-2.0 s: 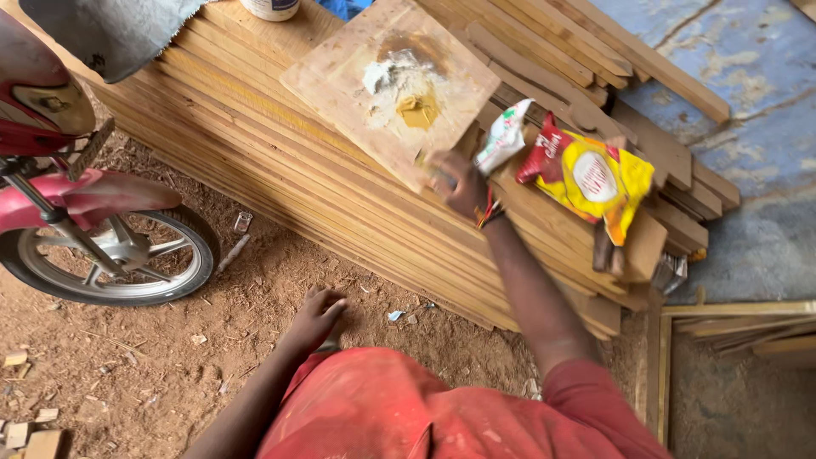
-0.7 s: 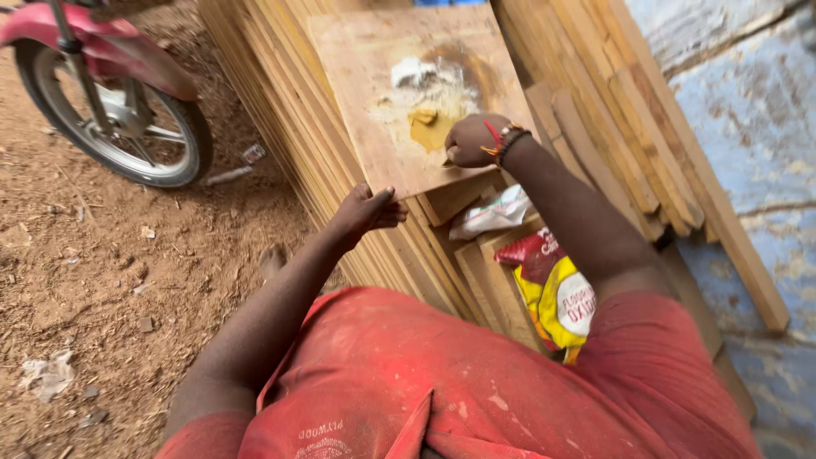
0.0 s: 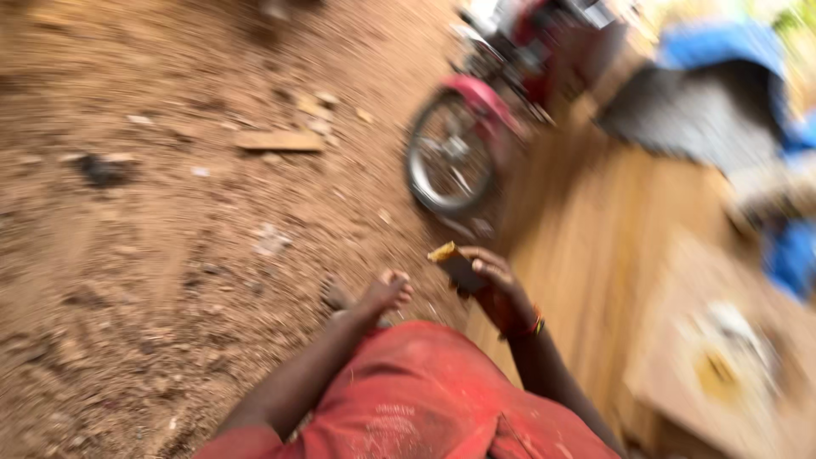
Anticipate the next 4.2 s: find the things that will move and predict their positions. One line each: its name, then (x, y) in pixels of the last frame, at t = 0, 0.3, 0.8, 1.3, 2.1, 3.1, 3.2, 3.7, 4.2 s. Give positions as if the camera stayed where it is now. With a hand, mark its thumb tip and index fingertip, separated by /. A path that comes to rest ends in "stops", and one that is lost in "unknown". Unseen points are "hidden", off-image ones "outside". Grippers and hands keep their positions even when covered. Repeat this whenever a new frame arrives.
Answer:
blue putty scraper: (456, 268) (350, 234) (244, 168) outside outside outside outside outside outside
left hand: (404, 275)/(404, 278) (316, 257)/(322, 257) (201, 268)/(216, 272) (64, 225)/(91, 238) outside outside outside outside outside
right hand: (478, 265)/(454, 254) (359, 228)/(343, 224) (237, 163)/(237, 164) outside outside outside outside outside outside

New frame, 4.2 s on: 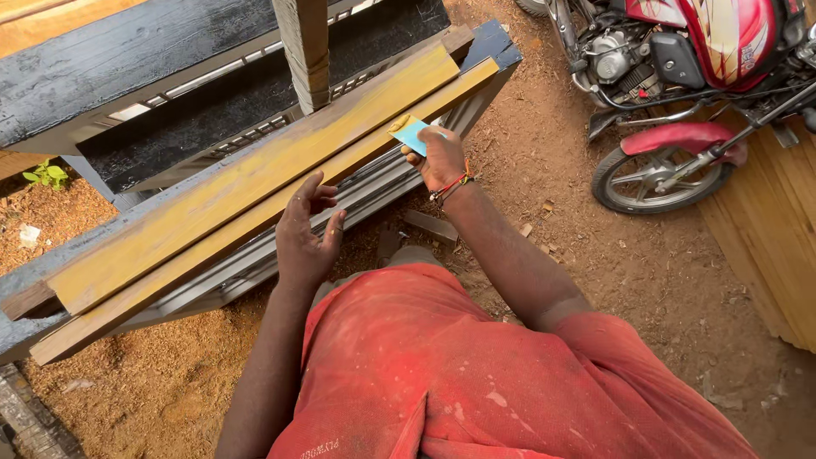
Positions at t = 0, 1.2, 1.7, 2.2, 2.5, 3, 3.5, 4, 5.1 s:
blue putty scraper: (412, 135) (413, 125) (398, 127) (355, 146) (348, 172) (473, 212) (489, 189) (491, 184) (521, 183)
left hand: (341, 213)/(318, 175) (329, 253)/(327, 223) (285, 252)/(284, 227) (252, 250)/(252, 224) (260, 232)/(266, 208) (361, 168)/(379, 130) (431, 95)/(443, 37) (383, 141)/(368, 94) (473, 116)/(483, 84)
right hand: (424, 135)/(414, 134) (413, 136)/(416, 116) (398, 143)/(399, 120) (354, 156)/(355, 137) (348, 180)/(348, 162) (470, 215)/(474, 201) (491, 192)/(490, 179) (493, 186)/(488, 174) (544, 178)/(519, 173)

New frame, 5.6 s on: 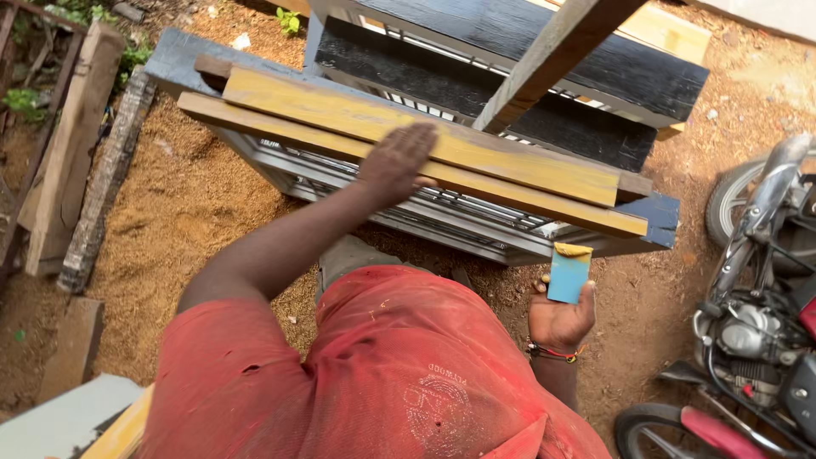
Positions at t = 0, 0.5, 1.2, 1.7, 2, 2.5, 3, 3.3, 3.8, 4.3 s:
blue putty scraper: (569, 274) (461, 221) (307, 183) (308, 90) (313, 87) (357, 72) (304, 77) (353, 84) (305, 98) (323, 257)
left hand: (433, 182)/(429, 132) (295, 153)/(267, 102) (207, 101)/(193, 59) (240, 61)/(244, 27) (252, 63)/(261, 34) (243, 52)/(252, 24) (244, 56)/(254, 30) (243, 60)/(253, 30) (243, 55)/(255, 28) (300, 119)/(313, 61)
right hand: (593, 283)/(576, 262) (482, 221)/(470, 208) (314, 186)/(321, 170) (299, 101)/(313, 75) (298, 103)/(318, 84) (354, 79)/(362, 79) (308, 81)/(307, 77) (353, 88)/(354, 90) (307, 100)/(315, 97) (312, 257)/(327, 256)

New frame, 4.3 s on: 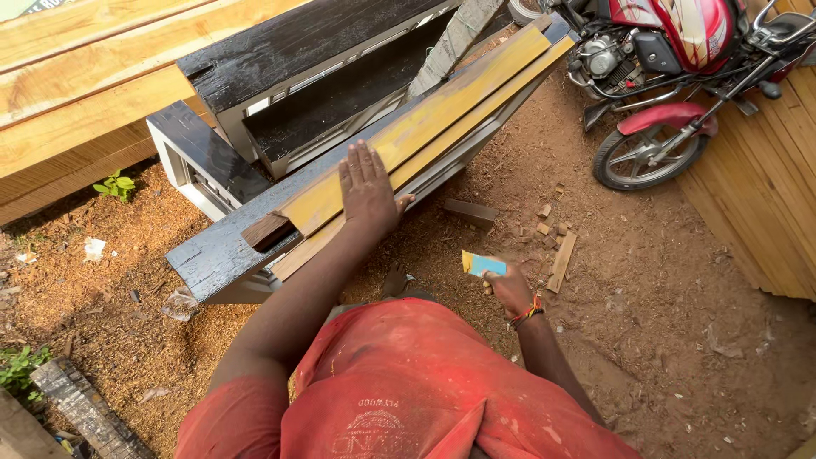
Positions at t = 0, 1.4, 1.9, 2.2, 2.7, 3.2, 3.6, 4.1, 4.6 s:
blue putty scraper: (483, 265) (483, 212) (450, 188) (420, 206) (396, 202) (439, 171) (463, 203) (443, 272) (414, 279)
left hand: (412, 192)/(371, 146) (382, 250)/(350, 209) (368, 242)/(329, 181) (365, 238)/(326, 179) (362, 238)/(322, 180) (360, 242)/(325, 180) (361, 238)/(323, 177) (367, 221)/(323, 181) (364, 175)/(336, 147)
right hand: (482, 272)/(480, 263) (502, 209)/(474, 199) (445, 204)/(447, 175) (411, 224)/(417, 192) (423, 206)/(396, 203) (460, 177)/(452, 174) (478, 206)/(465, 208) (455, 273)/(435, 257) (428, 285)/(414, 261)

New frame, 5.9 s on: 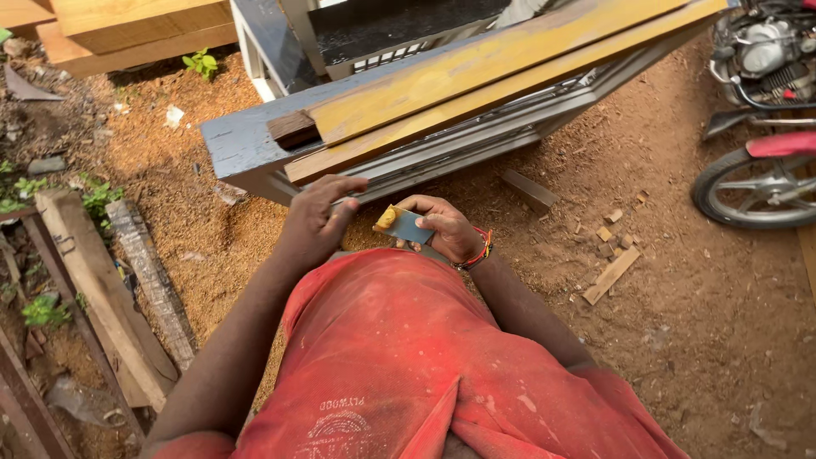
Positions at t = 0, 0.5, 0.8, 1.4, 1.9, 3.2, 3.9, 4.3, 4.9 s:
blue putty scraper: (403, 224) (398, 229) (408, 220) (431, 207) (438, 197) (382, 139) (377, 102) (353, 114) (355, 201)
left hand: (349, 201)/(361, 186) (368, 205)/(375, 214) (370, 219)/(377, 230) (388, 216)/(379, 214) (403, 207)/(407, 210) (319, 137)/(313, 135) (306, 127)/(306, 126) (301, 119)/(303, 118) (284, 127)/(283, 119)
right hand: (421, 220)/(397, 211) (411, 220)/(400, 218) (420, 209)/(412, 209) (447, 196)/(436, 195) (455, 188)/(445, 184) (381, 156)/(385, 136) (375, 99)/(392, 109) (353, 111)/(369, 119) (357, 185)/(348, 191)

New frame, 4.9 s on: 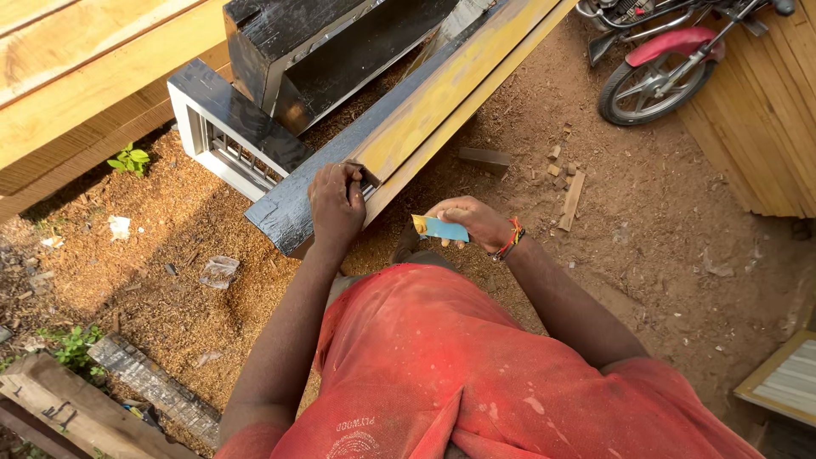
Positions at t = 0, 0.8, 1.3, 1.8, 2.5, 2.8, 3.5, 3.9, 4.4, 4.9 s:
blue putty scraper: (440, 228) (540, 183) (567, 174) (574, 178) (510, 198) (483, 211) (515, 188) (514, 192) (515, 174) (476, 168)
left hand: (354, 185)/(354, 178) (493, 193)/(494, 192) (515, 202)/(513, 203) (521, 199)/(515, 195) (452, 198)/(452, 206) (436, 204)/(442, 207) (443, 220)/(442, 220) (452, 216)/(446, 230) (489, 215)/(484, 227) (394, 251)/(390, 253)
right hand: (440, 214)/(426, 222) (564, 176)/(529, 166) (591, 166)/(556, 160) (598, 171)/(564, 164) (532, 194)/(502, 180) (505, 207)/(476, 195) (538, 181)/(507, 170) (535, 182)/(504, 174) (540, 155)/(512, 159) (501, 153)/(472, 147)

